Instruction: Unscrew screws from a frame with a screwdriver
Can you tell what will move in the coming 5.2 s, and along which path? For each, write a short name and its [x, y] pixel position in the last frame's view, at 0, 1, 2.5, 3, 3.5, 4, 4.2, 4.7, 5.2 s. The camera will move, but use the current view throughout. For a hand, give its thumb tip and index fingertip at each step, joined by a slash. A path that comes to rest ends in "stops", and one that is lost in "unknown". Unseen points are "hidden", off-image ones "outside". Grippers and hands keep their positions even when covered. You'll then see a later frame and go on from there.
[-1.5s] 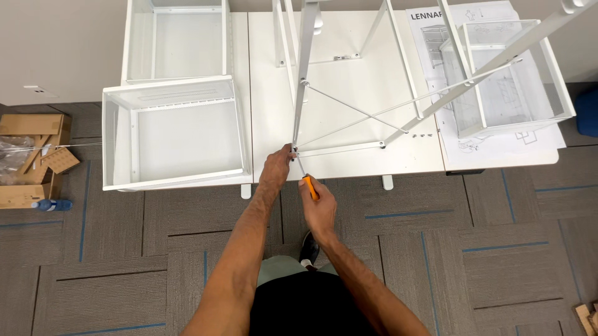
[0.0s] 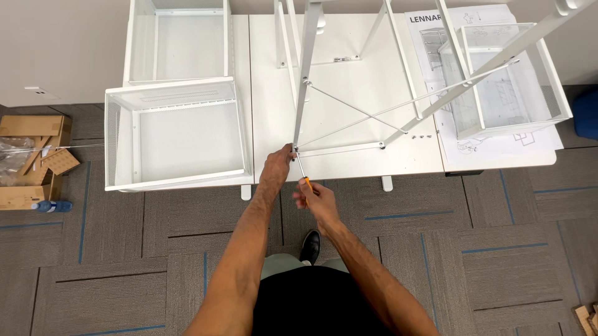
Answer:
right hand: [301, 178]/[297, 187] [303, 180]/[301, 185] [300, 181]/[309, 178] [296, 182]/[299, 181] [305, 185]/[315, 174] [306, 179]/[297, 188] [300, 179]/[301, 185] [296, 180]/[293, 180] [297, 181]/[308, 175]

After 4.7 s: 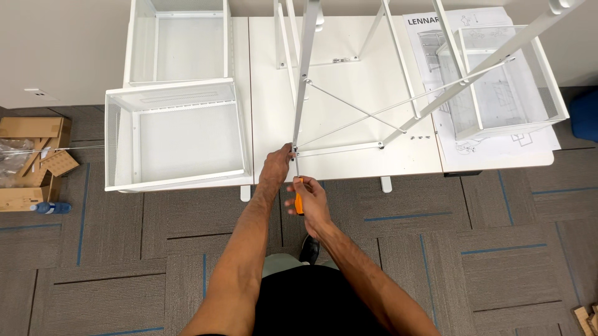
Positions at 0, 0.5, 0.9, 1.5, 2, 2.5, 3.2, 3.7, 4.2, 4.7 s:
orange-handled screwdriver: [299, 189] [306, 183] [302, 184] [302, 186] [303, 185] [303, 185] [307, 189] [308, 189] [325, 185] [333, 184]
white X-shaped cross brace: [369, 115] [369, 115] [369, 115] [369, 115] [369, 115] [369, 115] [369, 115] [369, 115] [369, 115] [336, 137]
small metal screw: [296, 154] [296, 154] [296, 154] [296, 153] [296, 153] [297, 153] [297, 154] [297, 157] [314, 157] [324, 154]
left hand: [291, 153]/[293, 149] [291, 153]/[294, 148] [291, 153]/[293, 148] [292, 153]/[293, 148] [291, 153]/[293, 148] [290, 154]/[293, 149] [292, 153]/[294, 148] [286, 158]/[290, 140] [290, 163]/[286, 149] [284, 144]/[286, 139]
right hand: [296, 179]/[293, 179] [297, 180]/[308, 174] [298, 175]/[290, 188] [307, 180]/[296, 182] [309, 176]/[298, 182] [309, 177]/[296, 185] [308, 181]/[300, 184] [309, 183]/[301, 186] [324, 179]/[319, 181] [334, 180]/[328, 181]

